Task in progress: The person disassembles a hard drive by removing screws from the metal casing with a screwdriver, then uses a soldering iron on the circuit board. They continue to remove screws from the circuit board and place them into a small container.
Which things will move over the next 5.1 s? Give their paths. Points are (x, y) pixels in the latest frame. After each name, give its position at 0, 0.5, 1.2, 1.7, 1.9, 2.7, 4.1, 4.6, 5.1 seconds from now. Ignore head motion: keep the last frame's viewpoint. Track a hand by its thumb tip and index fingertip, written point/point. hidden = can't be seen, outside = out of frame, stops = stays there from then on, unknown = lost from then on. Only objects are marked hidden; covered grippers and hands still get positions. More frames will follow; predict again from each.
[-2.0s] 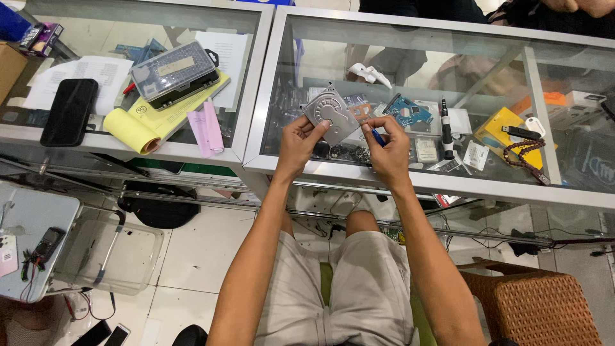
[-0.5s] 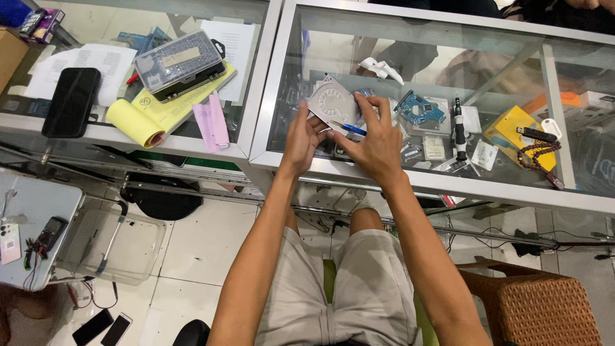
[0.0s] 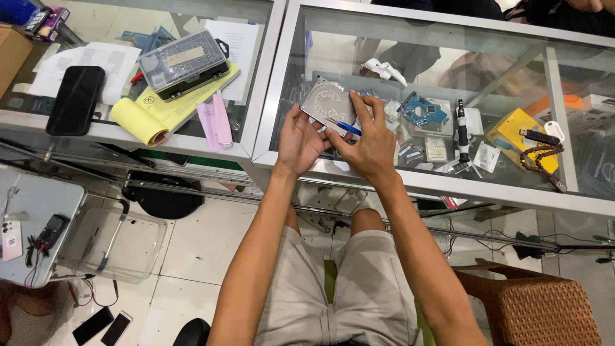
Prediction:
hard drive body: (329, 107) (329, 110) (326, 109) (322, 109) (323, 109) (318, 108) (320, 109) (316, 108) (314, 108)
silver hard drive cover: (329, 104) (328, 108) (328, 105) (372, 101) (365, 104) (362, 109) stops
small blue screwdriver: (347, 127) (341, 125) (336, 123) (379, 109) (365, 117) (364, 118) (345, 116) (336, 114) (337, 104)
left hand: (297, 103)/(321, 100) (302, 109)/(328, 99) (303, 110)/(330, 106) (289, 105)/(326, 101) (307, 106)/(330, 104) (338, 125)/(333, 109) (335, 125)/(330, 112) (335, 124)/(331, 113) (331, 121)/(333, 118)
right hand: (328, 135)/(351, 96) (324, 139)/(344, 98) (321, 134)/(339, 96) (361, 114)/(386, 96) (355, 127)/(375, 105) (360, 123)/(361, 118) (338, 121)/(352, 124) (342, 123)/(349, 118) (325, 116)/(338, 102)

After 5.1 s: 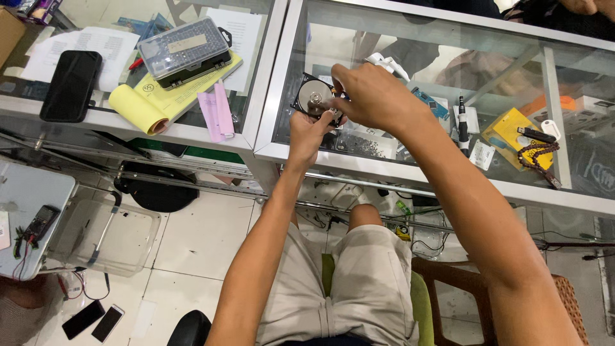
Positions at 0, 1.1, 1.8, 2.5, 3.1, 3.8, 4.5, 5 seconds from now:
silver hard drive cover: (370, 101) (370, 101) (370, 101) (370, 101) (370, 101) (371, 104) (383, 101) (362, 93)
small blue screwdriver: (344, 96) (351, 95) (360, 95) (411, 79) (382, 80) (389, 84) stops
left hand: (336, 114)/(338, 111) (337, 114)/(340, 110) (339, 115)/(342, 107) (337, 114)/(344, 112) (338, 116)/(337, 103) (284, 95)/(327, 94) (286, 96)/(323, 91) (294, 95)/(330, 96)
right hand: (332, 108)/(344, 94) (350, 104)/(340, 85) (358, 105)/(352, 100) (415, 85)/(411, 85) (385, 90)/(389, 87) (363, 127)/(381, 99) (377, 127)/(404, 83) (354, 121)/(384, 68)

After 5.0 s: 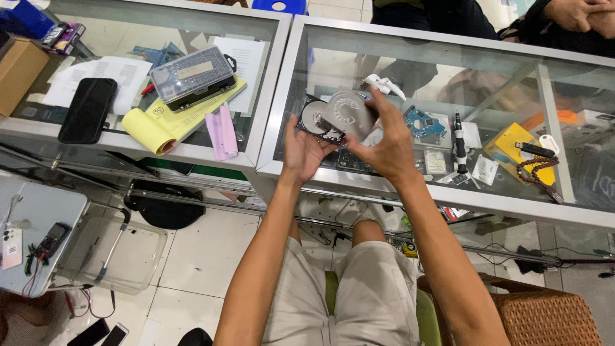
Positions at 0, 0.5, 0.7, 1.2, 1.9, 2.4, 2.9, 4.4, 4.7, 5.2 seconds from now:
hard drive body: (320, 120) (322, 121) (321, 122) (322, 122) (325, 119) (331, 121) (339, 121) (331, 126) (332, 128) (335, 131)
silver hard drive cover: (350, 114) (324, 117) (322, 119) (323, 119) (325, 116) (331, 119) (339, 119) (331, 124) (332, 126) (335, 129)
small blue screwdriver: (377, 106) (377, 106) (377, 106) (377, 106) (377, 106) (377, 106) (377, 106) (382, 112) (384, 119) (377, 121)
left hand: (292, 115)/(326, 116) (293, 112)/(328, 113) (292, 111)/(328, 113) (313, 115)/(330, 118) (311, 121)/(328, 119) (312, 119)/(320, 117) (321, 121)/(329, 119) (324, 130)/(313, 116) (325, 132)/(312, 121) (326, 136)/(313, 124)
right hand: (348, 139)/(374, 90) (329, 142)/(335, 99) (329, 144)/(335, 100) (328, 144)/(333, 103) (327, 145)/(349, 97) (350, 121)/(353, 127) (356, 118)/(353, 125) (385, 124)/(385, 122) (384, 129)/(381, 126) (380, 130)/(377, 129)

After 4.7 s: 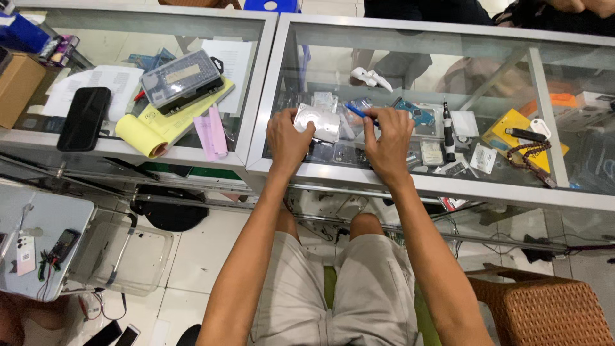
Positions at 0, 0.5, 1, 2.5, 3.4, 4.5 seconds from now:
small blue screwdriver: (358, 112) (352, 115) (347, 118) (345, 119) (350, 117) (350, 118)
left hand: (311, 129)/(298, 119) (312, 132)/(300, 121) (318, 118)/(321, 110) (323, 121)/(324, 118) (326, 122)/(327, 118) (327, 123)/(327, 119)

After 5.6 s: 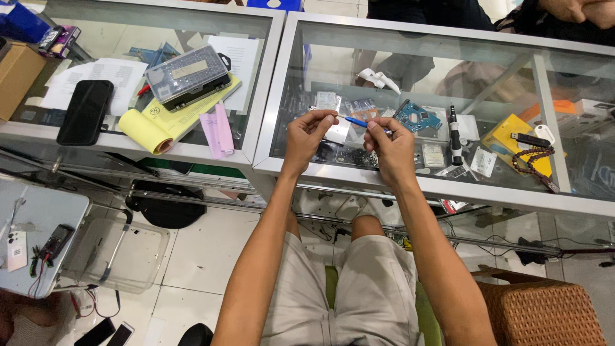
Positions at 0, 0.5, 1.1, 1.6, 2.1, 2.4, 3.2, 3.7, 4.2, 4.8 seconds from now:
small blue screwdriver: (357, 122) (347, 118) (330, 120) (323, 121) (325, 122) (326, 120) (326, 122) (324, 118) (348, 103) (456, 111)
left hand: (335, 121)/(337, 116) (316, 128)/(328, 115) (317, 127)/(328, 118) (318, 128)/(328, 120) (318, 128)/(329, 121) (318, 127)/(330, 121) (318, 129)/(331, 124) (319, 128)/(331, 124) (338, 127)/(338, 120) (364, 141)/(364, 139)
right hand: (370, 128)/(368, 126) (366, 122)/(368, 118) (350, 122)/(353, 119) (340, 116)/(350, 118) (341, 116)/(354, 115) (342, 117)/(350, 115) (339, 116)/(350, 113) (342, 118)/(352, 116) (357, 109)/(367, 107) (441, 112)/(443, 117)

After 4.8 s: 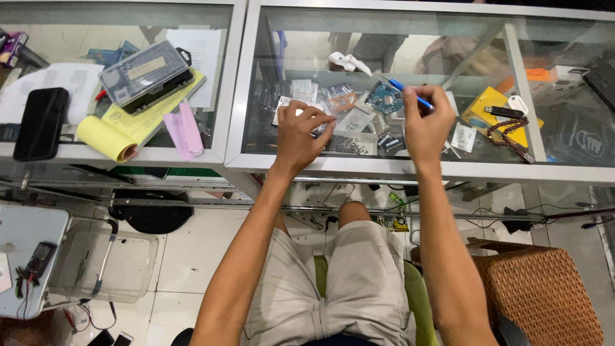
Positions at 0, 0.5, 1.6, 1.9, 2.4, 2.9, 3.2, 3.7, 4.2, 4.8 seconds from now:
small blue screwdriver: (406, 91) (455, 99) (482, 102) (491, 96) (460, 110) (456, 115) stops
black and silver screwdriver: (425, 108) (425, 108) (425, 108) (425, 108) (425, 108) (429, 108) (387, 126) (360, 136) (361, 134) (365, 134)
left hand: (335, 128)/(334, 126) (350, 137)/(351, 131) (359, 119)/(350, 123) (322, 106)/(328, 108) (311, 114)/(318, 114) (309, 112)/(317, 113) (316, 114)/(323, 114) (319, 115)/(326, 116) (320, 116)/(326, 116) (324, 118)/(328, 115)
right hand: (409, 92)/(413, 97) (439, 109)/(435, 117) (468, 115)/(452, 121) (486, 107)/(486, 116) (461, 124)/(468, 125) (428, 119)/(439, 127) (387, 134)/(388, 127) (366, 146)/(366, 140) (370, 145)/(370, 138) (373, 142)/(372, 137)

